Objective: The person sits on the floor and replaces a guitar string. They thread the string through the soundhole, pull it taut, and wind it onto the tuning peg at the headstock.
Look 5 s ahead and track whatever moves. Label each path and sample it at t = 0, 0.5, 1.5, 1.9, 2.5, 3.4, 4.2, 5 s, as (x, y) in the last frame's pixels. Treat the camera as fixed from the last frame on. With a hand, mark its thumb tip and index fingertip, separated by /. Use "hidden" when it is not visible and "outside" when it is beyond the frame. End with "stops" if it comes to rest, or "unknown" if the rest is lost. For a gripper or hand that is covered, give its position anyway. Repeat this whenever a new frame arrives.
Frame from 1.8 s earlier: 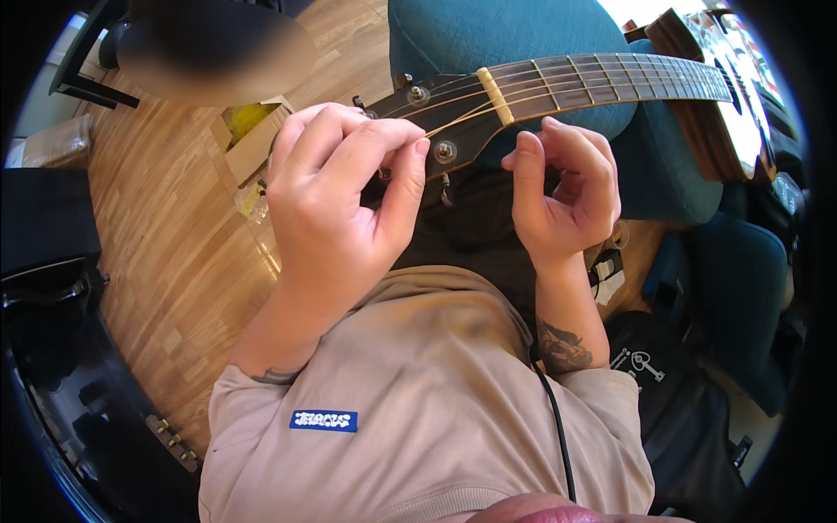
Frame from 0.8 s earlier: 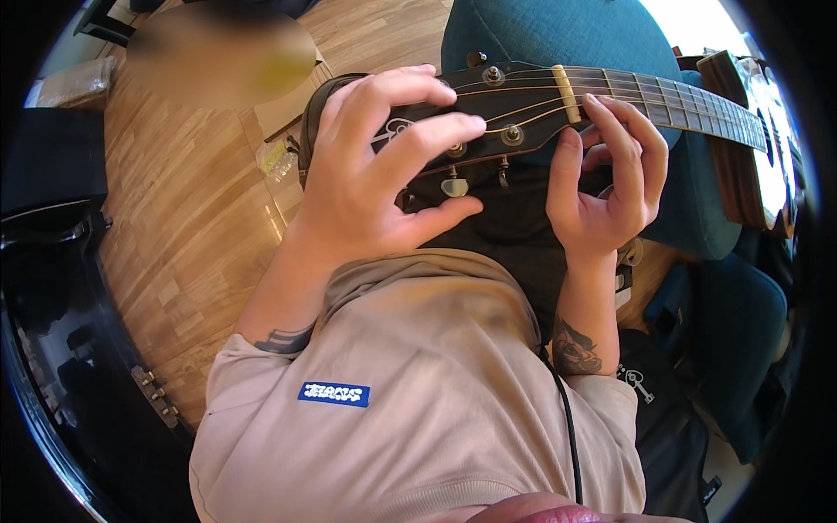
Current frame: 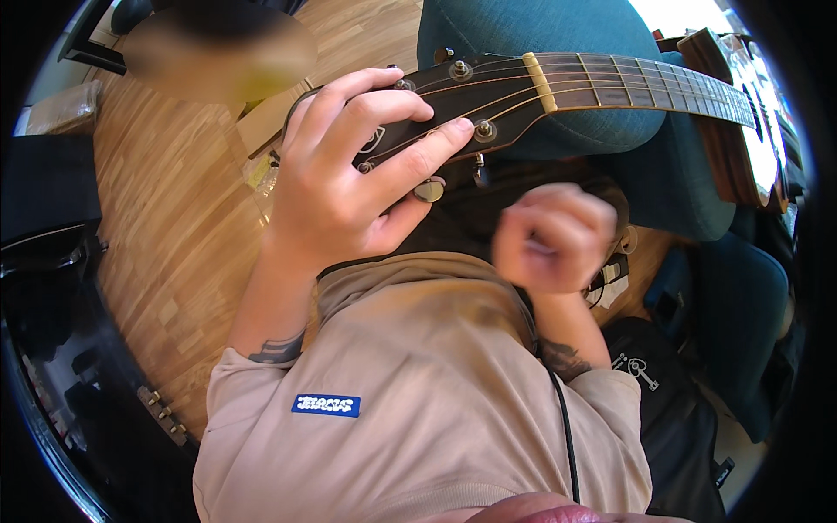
left hand: (418, 176)/(459, 131) (387, 160)/(454, 125) (406, 170)/(464, 135) (414, 161)/(475, 124) (402, 175)/(466, 139) (417, 170)/(465, 130) (411, 175)/(469, 145) (413, 172)/(465, 146)
right hand: (512, 200)/(526, 201) (438, 191)/(451, 177) (426, 205)/(450, 188) (429, 185)/(442, 187) (419, 201)/(439, 202) (426, 188)/(441, 189) (436, 191)/(442, 191) (432, 195)/(439, 193)

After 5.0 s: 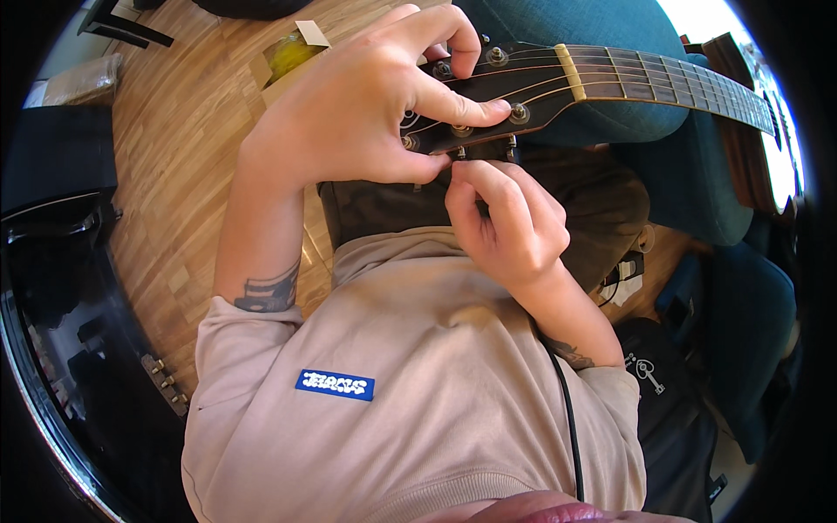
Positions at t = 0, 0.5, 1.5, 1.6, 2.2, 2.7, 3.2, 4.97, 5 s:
metal tuning peg knob: (460, 161) (457, 168) (447, 171) (444, 169) (466, 170) (466, 178) hidden (462, 159) (459, 163)
bronze guitar string: (572, 76) (570, 83) (573, 80) (575, 77) (578, 77) (584, 84) (584, 92) (578, 71) (579, 70)
left hand: (445, 137)/(498, 114) (430, 152)/(494, 123) (419, 149)/(478, 109) (422, 130)/(474, 107) (524, 59)/(532, 43) (548, 82)/(553, 78) (557, 95)/(549, 84) (437, 119)/(464, 99) (439, 119)/(465, 97)
right hand: (462, 164)/(469, 160) (450, 183)/(457, 170) (447, 184)/(462, 162) (446, 180)/(462, 161) (459, 168)/(479, 176) (468, 184)/(470, 175) (442, 193)/(453, 183) (456, 166)/(455, 172) (458, 166)/(451, 173)

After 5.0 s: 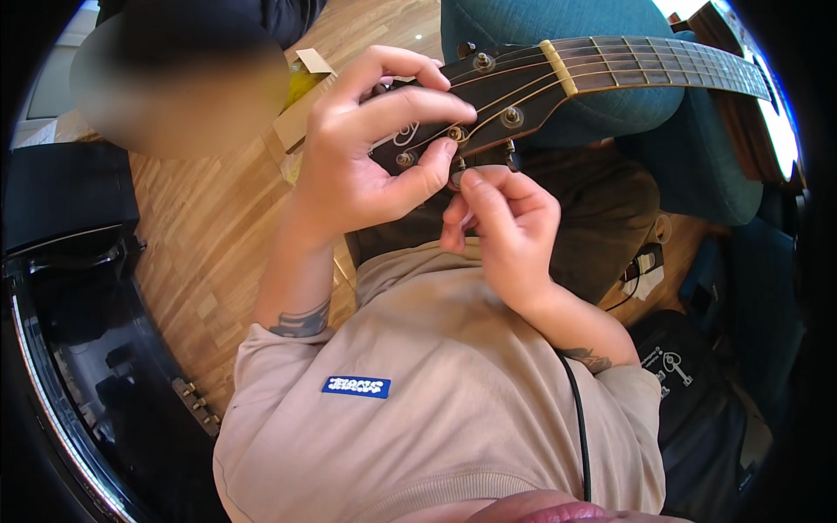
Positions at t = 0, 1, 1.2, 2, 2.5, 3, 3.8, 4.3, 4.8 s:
metal tuning peg knob: (460, 178) (464, 181) (450, 181) (437, 179) (443, 178) (440, 178) (444, 174) stops
bronze guitar string: (560, 72) (562, 78) (548, 80) (517, 78) (531, 80) (528, 80) (536, 74) (542, 76) (547, 75)
left hand: (435, 139)/(455, 116) (439, 140)/(454, 122) (433, 140)/(441, 125) (406, 147)/(424, 126) (421, 147)/(435, 124) (424, 144)/(437, 125) (423, 141)/(437, 122) (425, 135)/(442, 118) (512, 85)/(508, 80)
right hand: (460, 181)/(455, 188) (472, 170)/(445, 200) (458, 186)/(463, 176) (430, 194)/(452, 175) (445, 180)/(446, 175) (454, 166)/(434, 192) (455, 181)/(439, 176) (461, 173)/(443, 192) (463, 187)/(449, 210)

